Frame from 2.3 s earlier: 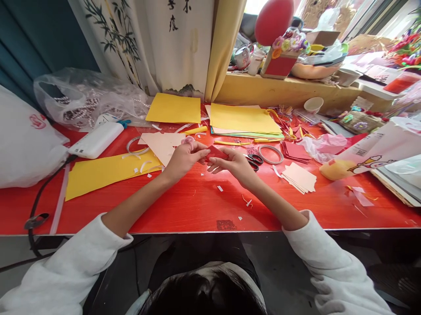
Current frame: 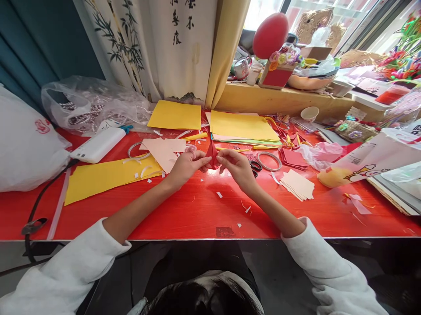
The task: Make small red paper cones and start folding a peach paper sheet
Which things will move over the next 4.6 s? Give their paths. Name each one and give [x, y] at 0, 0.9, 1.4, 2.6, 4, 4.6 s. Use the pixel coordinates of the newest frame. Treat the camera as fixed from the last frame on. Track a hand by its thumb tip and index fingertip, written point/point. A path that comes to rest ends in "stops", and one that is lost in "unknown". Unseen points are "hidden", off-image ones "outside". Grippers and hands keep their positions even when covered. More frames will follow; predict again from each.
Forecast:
small red paper piece: [212, 153] [212, 159] [210, 156] [208, 156] [215, 165] [216, 164]
right hand: [217, 158]/[219, 160] [215, 161]/[218, 165] [208, 165]/[213, 172] [209, 166]/[214, 173] [218, 157]/[215, 157] [217, 160]/[216, 161]

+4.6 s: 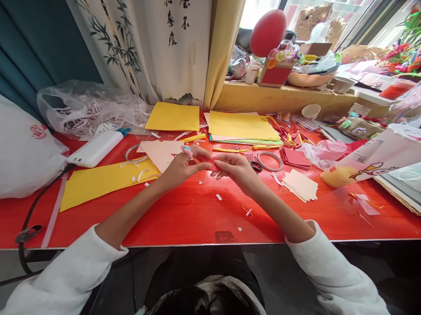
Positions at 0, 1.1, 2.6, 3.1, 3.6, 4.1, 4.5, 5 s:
small red paper piece: [214, 166] [210, 167] [208, 169] [207, 170] [208, 171] [205, 169] [209, 165] [211, 166]
left hand: [213, 164]/[213, 160] [213, 162]/[210, 160] [212, 163]/[207, 169] [211, 158]/[205, 169] [209, 161]/[208, 157] [207, 157]/[205, 154] [208, 157]/[207, 151] [211, 166]/[206, 168]
right hand: [214, 162]/[213, 163] [212, 167]/[208, 163] [209, 168]/[208, 169] [208, 167]/[207, 172] [207, 164]/[207, 176] [206, 169]/[209, 175] [211, 165]/[212, 169] [209, 169]/[209, 169]

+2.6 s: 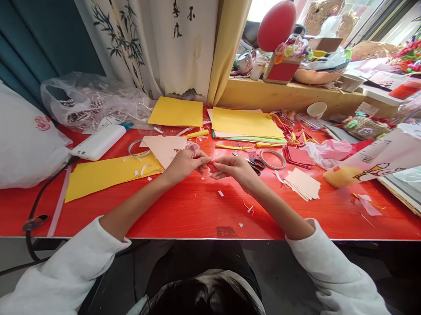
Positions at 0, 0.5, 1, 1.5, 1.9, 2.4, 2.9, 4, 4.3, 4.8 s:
pink and blue craft pen: [193, 148] [193, 148] [190, 146] [187, 143] [187, 142] [194, 147] [191, 145] stops
left hand: [215, 159]/[210, 165] [214, 154]/[207, 165] [213, 157]/[211, 153] [211, 153]/[208, 150] [212, 153]/[211, 147] [215, 162]/[210, 164] [212, 160]/[208, 153] [214, 157]/[209, 161] stops

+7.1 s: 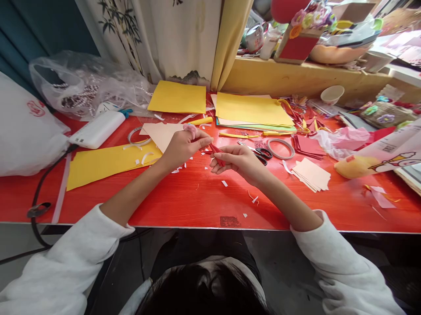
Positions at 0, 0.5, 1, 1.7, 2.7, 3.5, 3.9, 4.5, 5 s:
pink and blue craft pen: [189, 129] [189, 129] [195, 145] [197, 149] [197, 141] [193, 132] stops
left hand: [213, 140]/[210, 147] [215, 143]/[211, 143] [209, 148]/[208, 149] [205, 147]/[207, 152] [208, 145]/[210, 146] [216, 146]/[211, 149] stops
right hand: [213, 156]/[212, 159] [217, 154]/[214, 157] [215, 157]/[215, 162] [214, 160]/[216, 166] [214, 159]/[216, 164] [215, 157]/[213, 160] stops

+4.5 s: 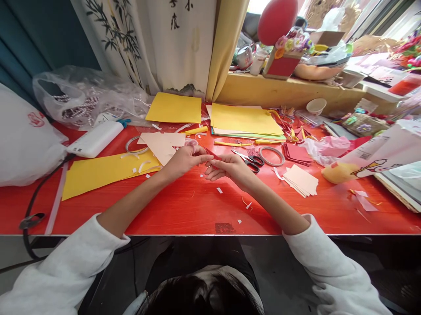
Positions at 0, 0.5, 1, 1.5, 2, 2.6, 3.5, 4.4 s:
left hand: [214, 155]/[207, 162] [212, 156]/[206, 159] [210, 151]/[203, 158] [208, 151]/[203, 155] [207, 150]/[203, 155] [209, 152]/[202, 157] [214, 159]/[215, 155] [210, 159]/[213, 159]
right hand: [209, 161]/[207, 166] [209, 164]/[207, 169] [210, 165]/[207, 170] [211, 164]/[208, 170] [210, 165]/[208, 170] [210, 166]/[208, 172] [213, 160]/[212, 157] [215, 158]/[212, 162]

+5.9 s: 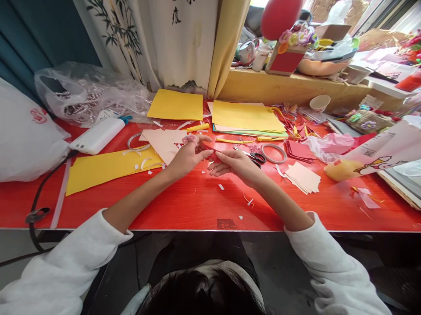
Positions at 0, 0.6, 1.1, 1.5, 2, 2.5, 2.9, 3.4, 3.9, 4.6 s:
small red paper piece: [210, 147] [209, 147] [209, 150] [208, 150] [210, 146] [209, 148] [211, 155] [212, 156] [216, 156] [219, 165]
pink and blue craft pen: [191, 139] [193, 141] [193, 141] [194, 141] [193, 141] [193, 142] [189, 139] [188, 136] [191, 142] [191, 150]
left hand: [213, 151]/[211, 142] [216, 152]/[206, 161] [216, 152]/[206, 163] [214, 154]/[205, 164] [215, 147]/[207, 161] [217, 153]/[211, 162] [213, 146]/[205, 156] [212, 152]/[208, 151] [213, 152]/[216, 148] [206, 152]/[215, 160]
right hand: [213, 151]/[211, 160] [211, 156]/[214, 163] [210, 157]/[213, 165] [210, 157]/[212, 164] [209, 159]/[219, 164] [208, 159]/[209, 166] [208, 161]/[210, 165] [217, 156]/[210, 150] [222, 154]/[217, 152] [216, 161]/[213, 167]

